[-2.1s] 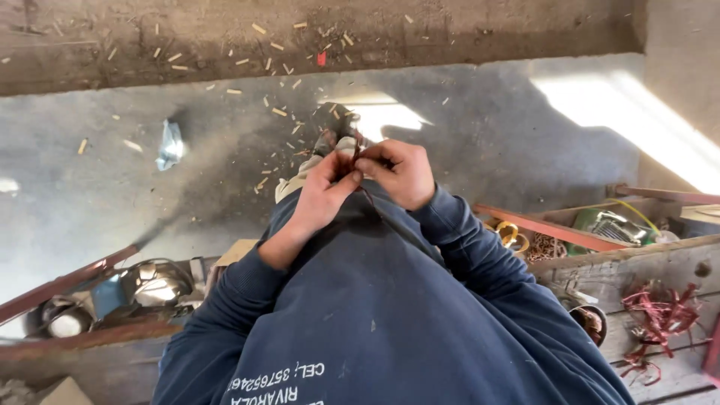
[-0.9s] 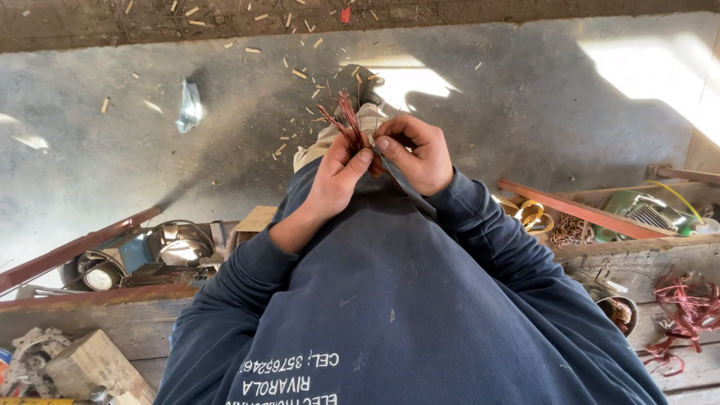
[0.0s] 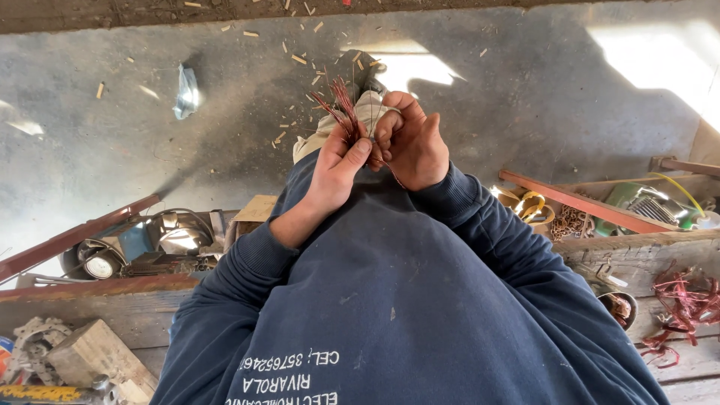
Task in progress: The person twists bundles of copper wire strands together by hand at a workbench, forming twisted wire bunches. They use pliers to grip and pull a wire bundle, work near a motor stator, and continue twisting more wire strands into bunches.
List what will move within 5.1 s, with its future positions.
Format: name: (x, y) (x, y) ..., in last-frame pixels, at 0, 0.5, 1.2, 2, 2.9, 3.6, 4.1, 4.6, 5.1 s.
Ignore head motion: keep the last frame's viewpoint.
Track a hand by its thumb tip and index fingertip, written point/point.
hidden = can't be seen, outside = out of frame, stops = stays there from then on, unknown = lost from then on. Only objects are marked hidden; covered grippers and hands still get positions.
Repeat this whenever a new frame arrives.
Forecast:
right hand: (436, 115)/(387, 101) (452, 112)/(384, 98) (422, 113)/(401, 139) (383, 131)/(380, 133) (389, 135)/(389, 131) (379, 139)/(378, 132) (383, 136)/(383, 136) (384, 137)/(383, 134) (390, 132)/(386, 134)

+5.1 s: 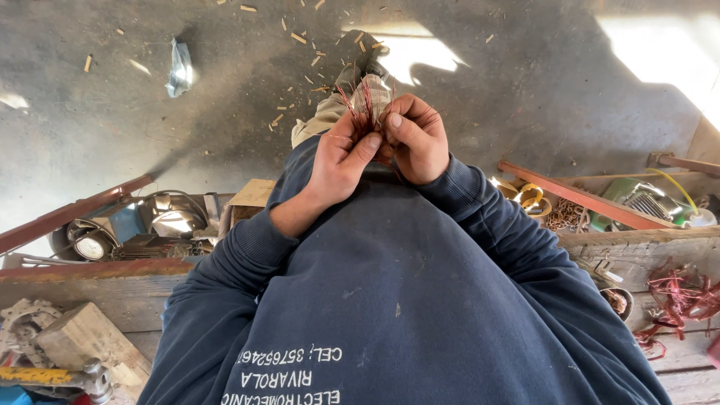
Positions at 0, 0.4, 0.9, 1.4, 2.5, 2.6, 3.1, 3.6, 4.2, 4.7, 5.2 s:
bundle of copper wire strands: (367, 129) (365, 130) (369, 131) (362, 131) (370, 154) (372, 145) (356, 173) (342, 155) (318, 118) (317, 115) (306, 108)
left hand: (375, 136)/(384, 118) (374, 137)/(383, 118) (378, 139)/(380, 126) (370, 134)/(373, 125) (389, 151)/(396, 139) (384, 145)/(391, 130) (375, 165)/(374, 152) (361, 160)/(355, 147) (322, 116)/(317, 116) (328, 112)/(323, 110) (314, 96)/(306, 97)
right hand: (396, 118)/(392, 120) (394, 117)/(390, 120) (390, 121)/(388, 122) (398, 123)/(394, 119) (394, 150)/(386, 143) (401, 154)/(383, 153) (387, 174)/(382, 173) (389, 170)/(382, 194) (392, 156)/(379, 151) (389, 164)/(390, 139) (377, 135)/(369, 142)

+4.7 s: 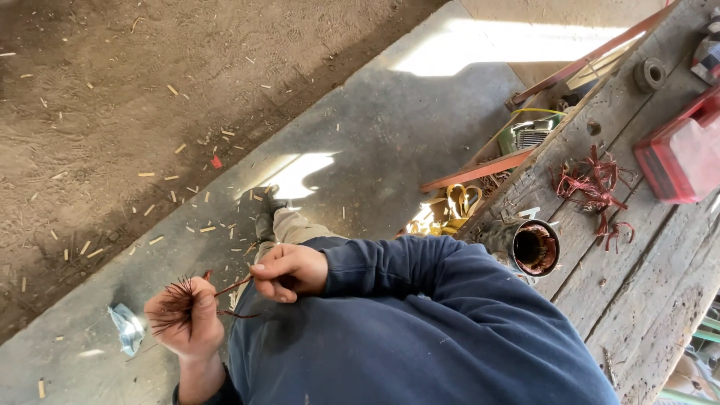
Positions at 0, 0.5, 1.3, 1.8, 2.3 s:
bundle of copper wire strands: (189, 301) (188, 299) (182, 294) (197, 274) (208, 277)
left hand: (206, 289)/(204, 289) (196, 283)/(193, 287) (190, 288)/(178, 286) (179, 262)/(203, 263) (216, 270)/(209, 261)
right hand: (257, 293)/(247, 277) (246, 277)/(248, 284) (251, 297)/(247, 270) (251, 275)/(255, 291) (261, 300)/(254, 295)

